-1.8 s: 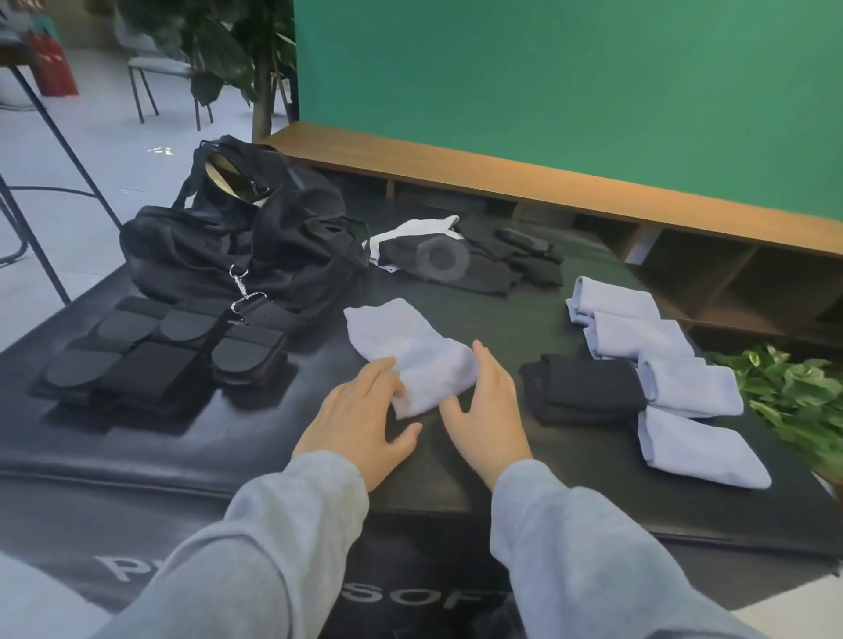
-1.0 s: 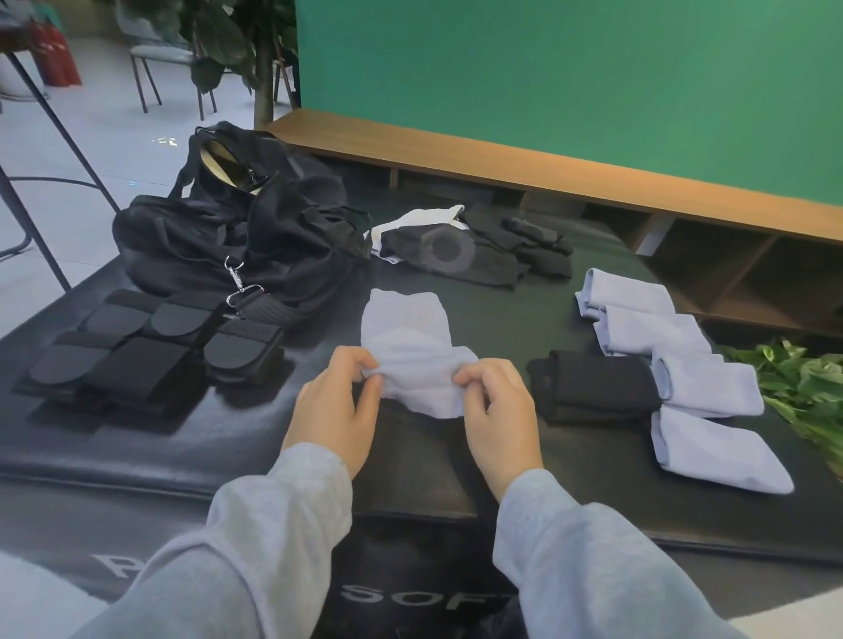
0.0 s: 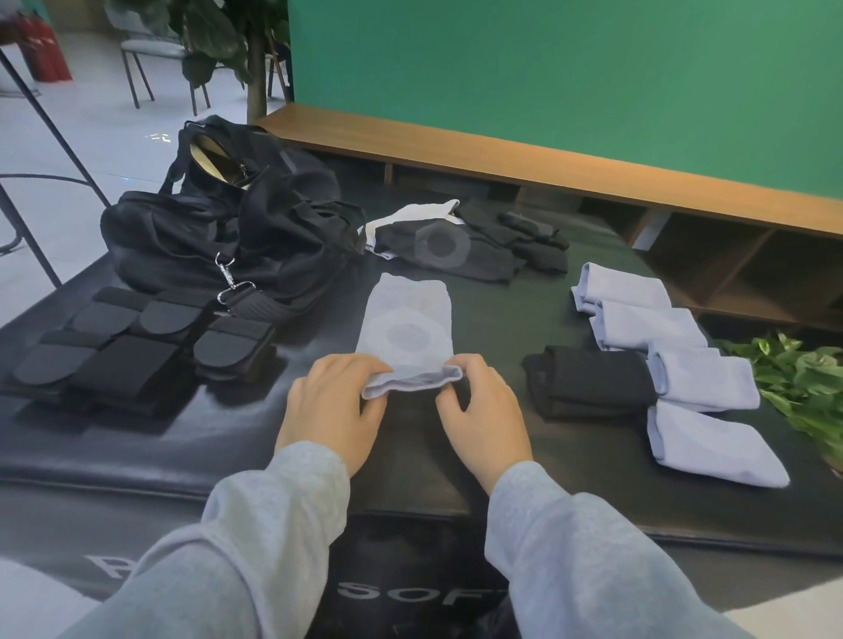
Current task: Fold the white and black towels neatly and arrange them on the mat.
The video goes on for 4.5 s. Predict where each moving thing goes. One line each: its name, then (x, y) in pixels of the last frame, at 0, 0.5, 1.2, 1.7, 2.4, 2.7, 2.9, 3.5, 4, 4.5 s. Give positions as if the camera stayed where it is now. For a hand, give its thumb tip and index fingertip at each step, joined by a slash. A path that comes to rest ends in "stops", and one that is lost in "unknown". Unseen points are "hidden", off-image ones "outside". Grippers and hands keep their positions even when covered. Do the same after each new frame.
white fabric sleeve with ring pad: (408, 337) (414, 347) (415, 350) (415, 346) (412, 352) (415, 363) (416, 362) (413, 358) stops
left hand: (377, 383)/(391, 373) (366, 368)/(361, 365) (400, 382)/(384, 373) (375, 388)/(386, 344) (374, 366)/(363, 370) (379, 368)/(362, 357) (372, 368)/(364, 335) (373, 372)/(377, 361) (383, 381)/(380, 342) (373, 373)/(382, 358)
right hand: (442, 382)/(438, 372) (457, 374)/(461, 393) (468, 392)/(458, 382) (447, 395)/(433, 366) (445, 372)/(456, 360) (449, 369)/(460, 363) (457, 379)/(462, 351) (454, 373)/(448, 376) (452, 396)/(434, 360) (451, 378)/(446, 380)

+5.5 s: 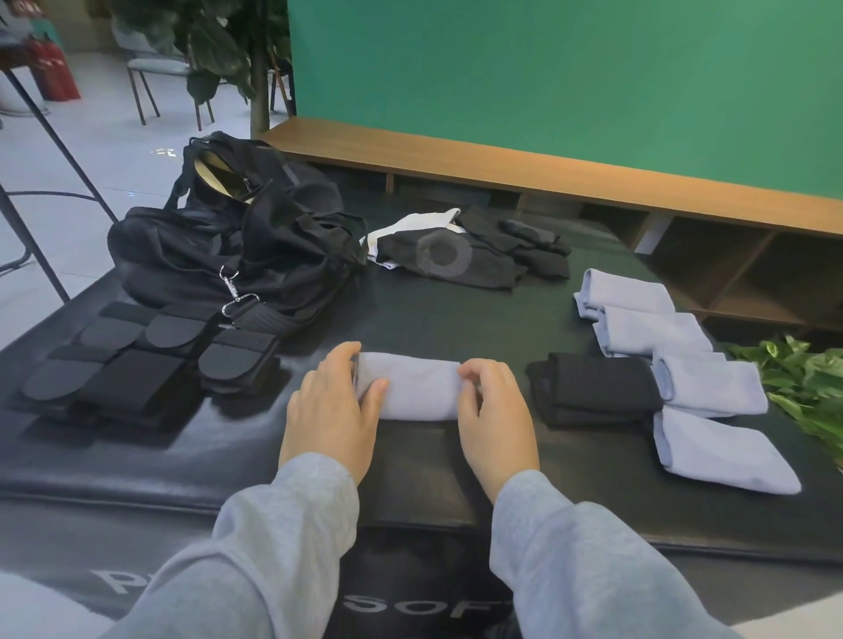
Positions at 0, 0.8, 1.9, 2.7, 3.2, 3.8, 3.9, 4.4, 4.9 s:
white fabric sleeve with ring pad: (412, 386) (408, 387) (412, 406) (488, 449) (627, 425) (703, 434) (696, 434) (700, 431) (747, 439)
left hand: (375, 377)/(353, 345) (376, 382)/(382, 365) (389, 396)/(388, 373) (471, 426)/(479, 414) (608, 412)/(604, 406) (704, 456)/(705, 409) (695, 453)/(696, 405) (694, 446)/(709, 421) (450, 352)/(455, 347)
right hand: (470, 378)/(455, 371) (434, 392)/(430, 369) (435, 412)/(423, 396) (507, 471)/(527, 409) (689, 455)/(696, 428) (787, 439)/(767, 418) (767, 437)/(755, 413) (769, 430)/(765, 393) (645, 377)/(626, 356)

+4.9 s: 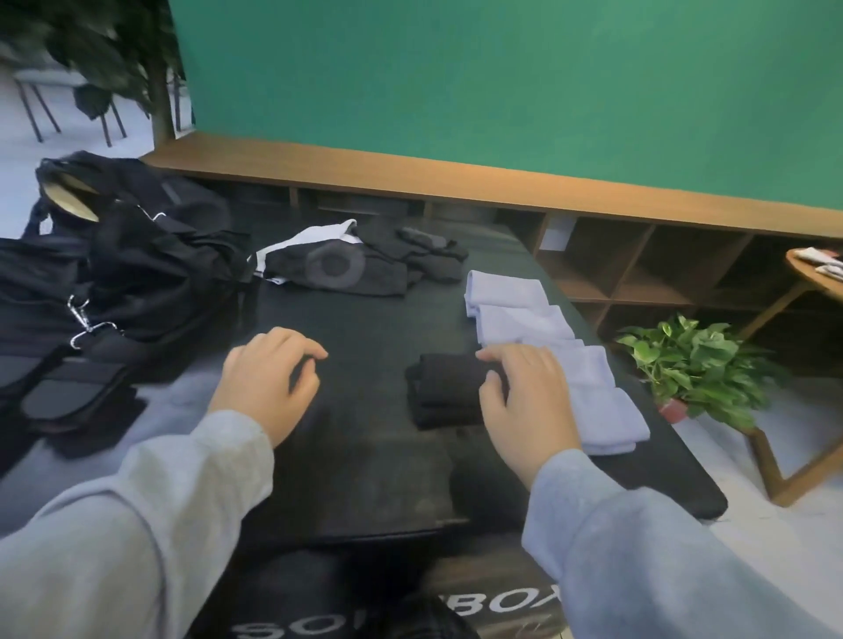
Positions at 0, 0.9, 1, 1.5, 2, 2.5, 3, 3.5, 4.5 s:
black fabric sleeve with grey ring: (335, 266) (335, 266) (335, 266) (333, 267) (323, 301) (269, 355) (280, 367) (284, 372) (289, 378)
left hand: (309, 365)/(321, 359) (287, 375)/(278, 356) (287, 375)/(278, 357) (288, 375)/(284, 358) (285, 383)/(282, 355) (292, 427)/(296, 396) (256, 425)/(276, 408) (300, 452)/(287, 401) (242, 395)/(241, 407)
right hand: (489, 371)/(474, 353) (342, 310)/(382, 282) (345, 304)/(382, 276) (348, 297)/(373, 291) (339, 353)/(341, 345) (310, 405)/(287, 391) (342, 446)/(328, 407) (340, 423)/(336, 413) (349, 392)/(359, 412)

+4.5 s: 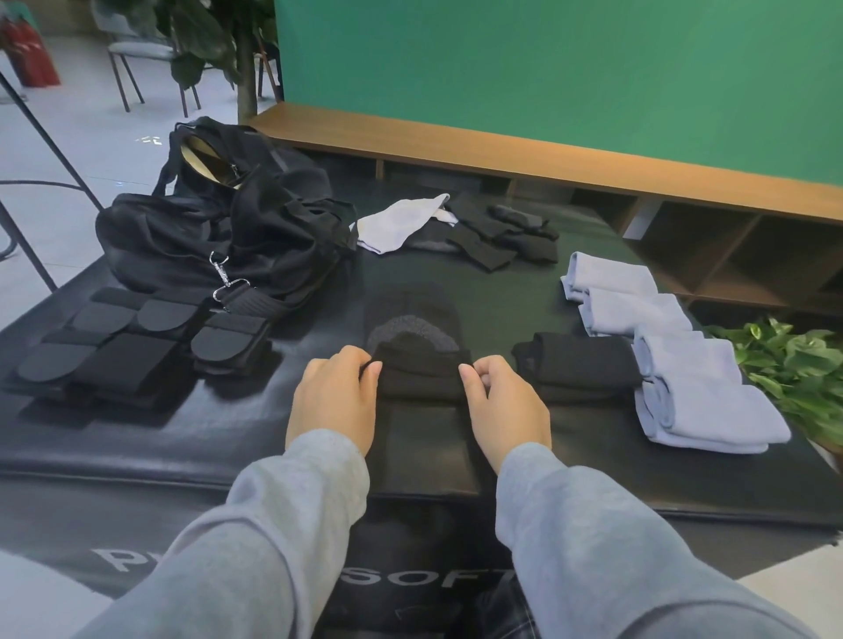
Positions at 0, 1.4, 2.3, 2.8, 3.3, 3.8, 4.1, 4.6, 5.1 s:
black fabric sleeve with grey ring: (414, 344) (418, 352) (422, 357) (421, 368) (418, 366) (419, 361) (417, 357) (423, 368) (422, 372)
left hand: (372, 356)/(367, 367) (404, 390)/(404, 348) (378, 359)/(372, 346) (368, 357)/(361, 328) (378, 376)/(385, 367) (395, 387)/(392, 351) (370, 370)/(377, 337) (376, 364)/(373, 345) (372, 359)/(358, 353)
right hand: (467, 362)/(474, 382) (439, 399)/(435, 361) (452, 374)/(454, 365) (468, 366)/(473, 323) (455, 382)/(451, 370) (455, 397)/(441, 364) (452, 386)/(443, 365) (468, 363)/(471, 355) (476, 366)/(471, 368)

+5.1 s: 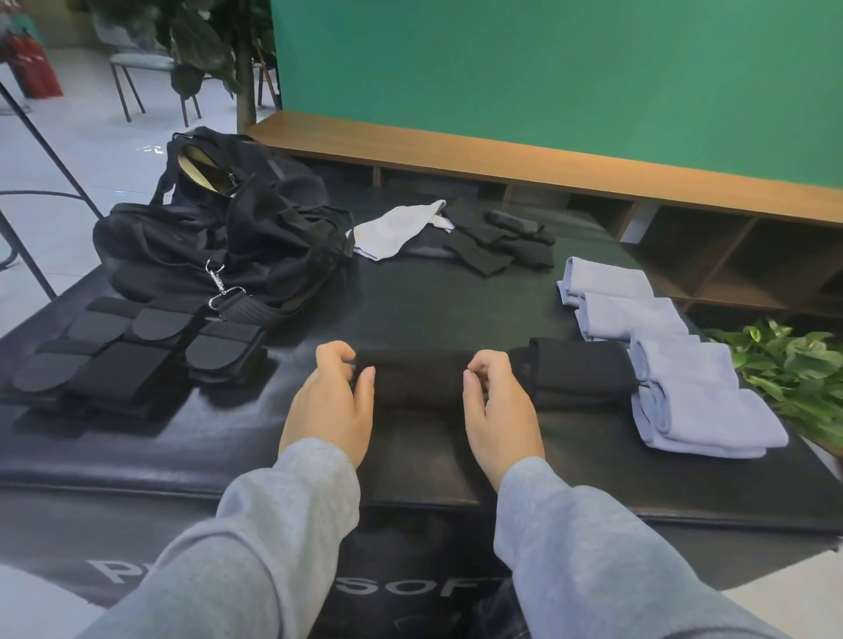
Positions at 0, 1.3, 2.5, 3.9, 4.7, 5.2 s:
black fabric sleeve with grey ring: (416, 378) (426, 402) (540, 436) (518, 368) (518, 322) (534, 322)
folded black cloth: (578, 372) (578, 372) (563, 371) (522, 295) (527, 280) (527, 280)
left hand: (366, 366)/(352, 360) (445, 453)/(424, 385) (543, 457)/(564, 417) (530, 369)/(522, 321) (520, 339)/(514, 320) (432, 297)/(430, 277)
right hand: (471, 372)/(466, 374) (445, 440)/(447, 388) (558, 393)/(547, 355) (521, 310)/(514, 283) (543, 328)/(529, 303) (503, 335)/(500, 310)

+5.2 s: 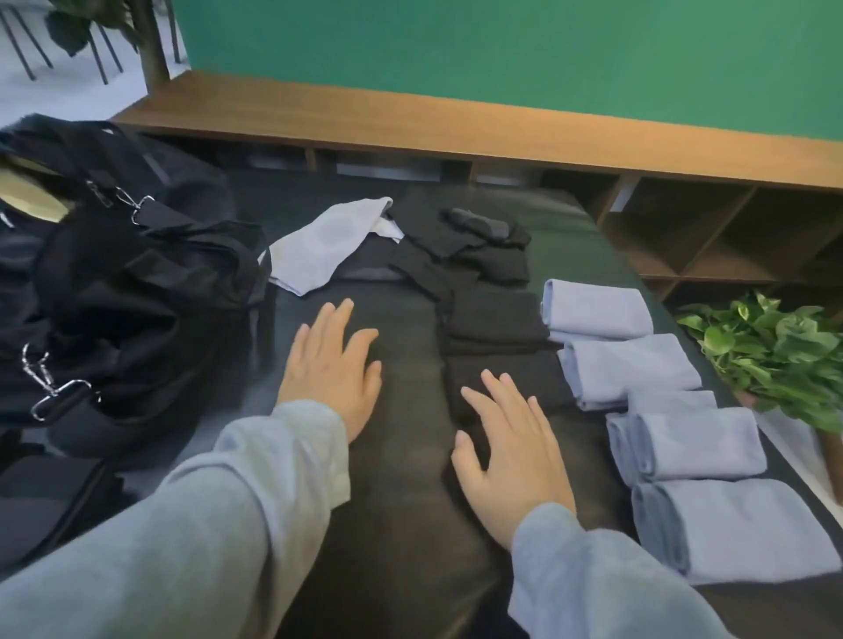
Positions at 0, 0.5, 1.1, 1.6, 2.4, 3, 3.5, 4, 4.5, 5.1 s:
white fabric sleeve with ring pad: (327, 244) (324, 240) (333, 251) (343, 319) (359, 431) (343, 435) (334, 464) (336, 456) stops
left hand: (370, 354)/(368, 321) (338, 304)/(311, 292) (374, 336)/(352, 293) (391, 447)/(375, 388) (283, 541)/(293, 474) (269, 524)/(290, 495) (267, 518)/(262, 499) (248, 539)/(278, 519) (319, 542)/(302, 470) (276, 521)/(295, 484)
right hand: (462, 424)/(460, 371) (465, 432)/(455, 386) (470, 431)/(456, 374) (462, 428)/(468, 365) (402, 520)/(374, 488) (399, 518)/(385, 502) (396, 511)/(417, 571) (403, 510)/(400, 502) (372, 529)/(377, 471) (382, 537)/(363, 497)

